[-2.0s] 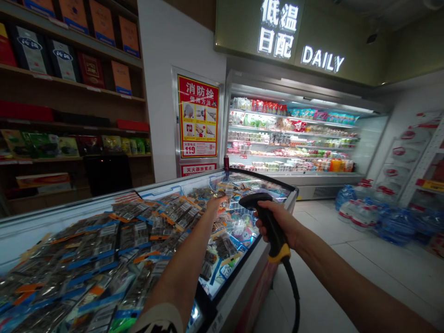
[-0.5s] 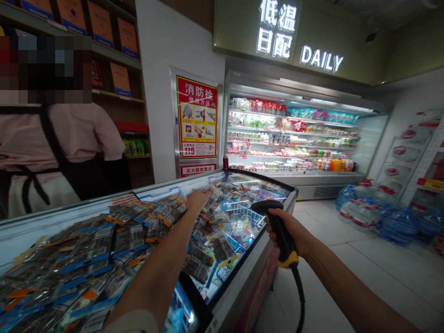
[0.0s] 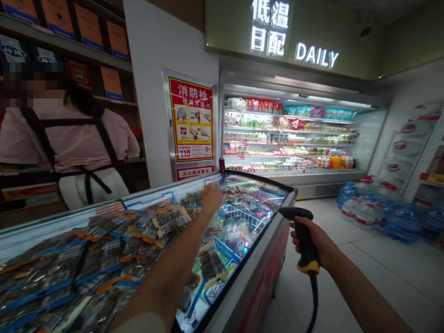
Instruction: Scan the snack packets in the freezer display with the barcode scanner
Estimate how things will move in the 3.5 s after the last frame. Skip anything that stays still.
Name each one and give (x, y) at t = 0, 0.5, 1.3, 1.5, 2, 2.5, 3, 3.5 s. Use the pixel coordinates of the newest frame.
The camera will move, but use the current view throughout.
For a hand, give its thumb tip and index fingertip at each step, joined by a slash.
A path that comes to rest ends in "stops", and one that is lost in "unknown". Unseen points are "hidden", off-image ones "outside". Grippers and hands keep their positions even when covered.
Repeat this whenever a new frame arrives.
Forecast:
black and yellow barcode scanner: (303, 235) (318, 237) (291, 245) (288, 245) (259, 237) (253, 242) (276, 241) (287, 239)
clear orange-edged snack packet: hidden (274, 212) (233, 210) (227, 211) (212, 198) (209, 201) (181, 210) hidden
left hand: (221, 195)/(221, 188) (280, 215)/(281, 211) (243, 219)/(241, 212) (234, 222)/(236, 211) (214, 210)/(212, 196) (209, 215)/(210, 200) (183, 213)/(184, 208) (194, 205)/(194, 198)
right hand: (294, 220)/(292, 225) (308, 222)/(307, 227) (281, 224)/(280, 232) (277, 225)/(276, 233) (250, 217)/(249, 227) (244, 220)/(243, 231) (265, 220)/(264, 228) (278, 221)/(276, 227)

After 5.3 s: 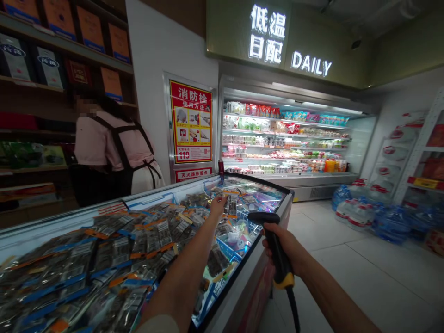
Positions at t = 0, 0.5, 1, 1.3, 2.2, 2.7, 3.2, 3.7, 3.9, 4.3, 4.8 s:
black and yellow barcode scanner: (274, 244) (269, 246) (274, 248) (275, 243) (280, 247) (270, 252) (265, 252) (264, 251) (270, 245) (290, 233) (294, 231)
clear orange-edged snack packet: (230, 203) (222, 200) (223, 200) (224, 201) (219, 204) (216, 207) (212, 209) (209, 206) (200, 205) hidden hidden
right hand: (265, 224)/(263, 233) (259, 226)/(258, 236) (263, 226)/(261, 235) (264, 222)/(262, 231) (269, 222)/(265, 233) (258, 227)/(256, 239) (253, 228)/(251, 240) (253, 228)/(250, 239) (260, 224)/(259, 234) (282, 218)/(280, 223) (287, 218)/(284, 223)

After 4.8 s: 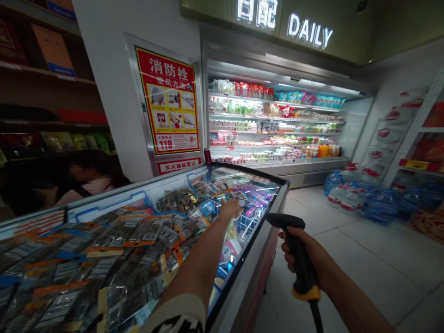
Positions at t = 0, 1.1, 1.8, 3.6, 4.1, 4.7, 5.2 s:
black and yellow barcode scanner: (296, 251) (239, 302) (236, 328) outside (259, 246) (224, 195) (210, 179)
clear orange-edged snack packet: (234, 201) (178, 214) (175, 214) hidden hidden hidden hidden
clear blue-edged snack packet: hidden hidden hidden hidden (202, 190) (191, 184) (179, 178)
left hand: (243, 209)/(240, 202) (182, 205)/(183, 211) (180, 217)/(182, 209) unknown
right hand: (285, 229)/(281, 236) (225, 258)/(223, 276) (216, 277)/(215, 294) (201, 291)/(200, 306) (251, 224)/(247, 232) (219, 184)/(218, 192) (201, 169)/(201, 178)

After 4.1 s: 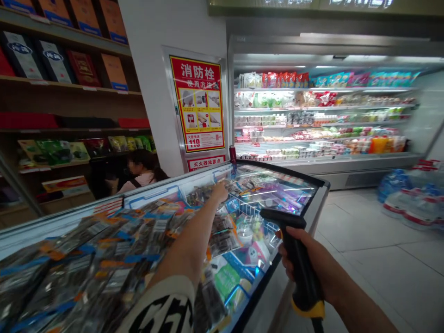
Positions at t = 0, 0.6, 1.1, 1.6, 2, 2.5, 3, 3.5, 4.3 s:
black and yellow barcode scanner: (296, 254) (254, 193) (240, 176) (256, 174) (263, 176) (272, 183) (273, 187) (272, 189) (279, 188)
clear blue-edged snack packet: (229, 186) (218, 180) (207, 173) (217, 175) (210, 174) (212, 173) (211, 174) (212, 173) (182, 206)
left hand: (225, 190)/(226, 186) (223, 181)/(222, 183) (210, 178)/(209, 177) (216, 176)/(217, 177) (211, 174)/(211, 175) (211, 174)/(211, 174) (209, 175)/(209, 177) (211, 173)/(212, 175) (186, 203)/(185, 203)
right hand: (285, 228)/(280, 236) (247, 181)/(246, 190) (230, 165)/(230, 175) (241, 160)/(243, 174) (245, 166)/(252, 194) (252, 175)/(258, 203) (252, 179)/(264, 210) (252, 178)/(262, 208) (261, 174)/(267, 195)

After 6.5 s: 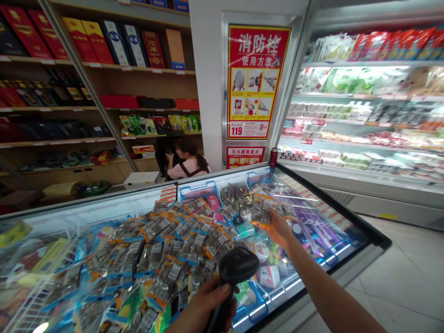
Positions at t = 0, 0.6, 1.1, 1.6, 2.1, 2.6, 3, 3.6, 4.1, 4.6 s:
black and yellow barcode scanner: (228, 289) (229, 289) (236, 293) (239, 302) (251, 304) (245, 295) (265, 271) (316, 263) (308, 266) (283, 278)
clear orange-edged snack packet: hidden hidden hidden (269, 245) (275, 224) (263, 226) hidden hidden hidden hidden
clear orange-edged snack packet: hidden hidden hidden hidden hidden hidden hidden (259, 230) (250, 215) (227, 220)
left hand: (229, 285)/(235, 293) (232, 287)/(234, 291) (240, 290)/(241, 297) (245, 298)/(245, 302) (260, 300)/(257, 308) (253, 290)/(251, 298) (276, 276)/(269, 261) (265, 237)/(256, 229) (253, 220)/(249, 216) (226, 222)/(225, 220)
right hand: (267, 208)/(259, 207) (260, 215)/(259, 210) (267, 213)/(259, 213) (274, 250)/(272, 247) (278, 225)/(275, 223) (266, 223)/(264, 224) (278, 258)/(267, 257) (309, 256)/(309, 259) (297, 250)/(295, 257) (268, 264)/(268, 268)

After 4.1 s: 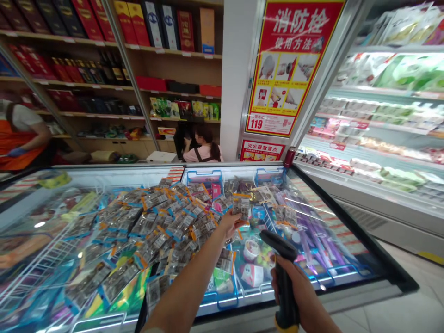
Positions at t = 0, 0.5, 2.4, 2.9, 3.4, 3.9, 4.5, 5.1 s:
black and yellow barcode scanner: (282, 275) (246, 277) (294, 235) (276, 234) (255, 243) (253, 253) (250, 252) (249, 249)
clear orange-edged snack packet: (241, 209) (216, 208) hidden hidden hidden hidden hidden hidden
clear orange-edged snack packet: hidden hidden hidden (242, 191) (231, 192) (224, 190) stops
left hand: (243, 214)/(240, 210) (215, 209)/(214, 208) unknown
right hand: (275, 255)/(272, 262) (234, 258)/(236, 263) (287, 222)/(288, 233) (270, 220)/(270, 231) (248, 225)/(249, 237) (246, 231)/(244, 241) (246, 227)/(243, 239) (243, 227)/(244, 241)

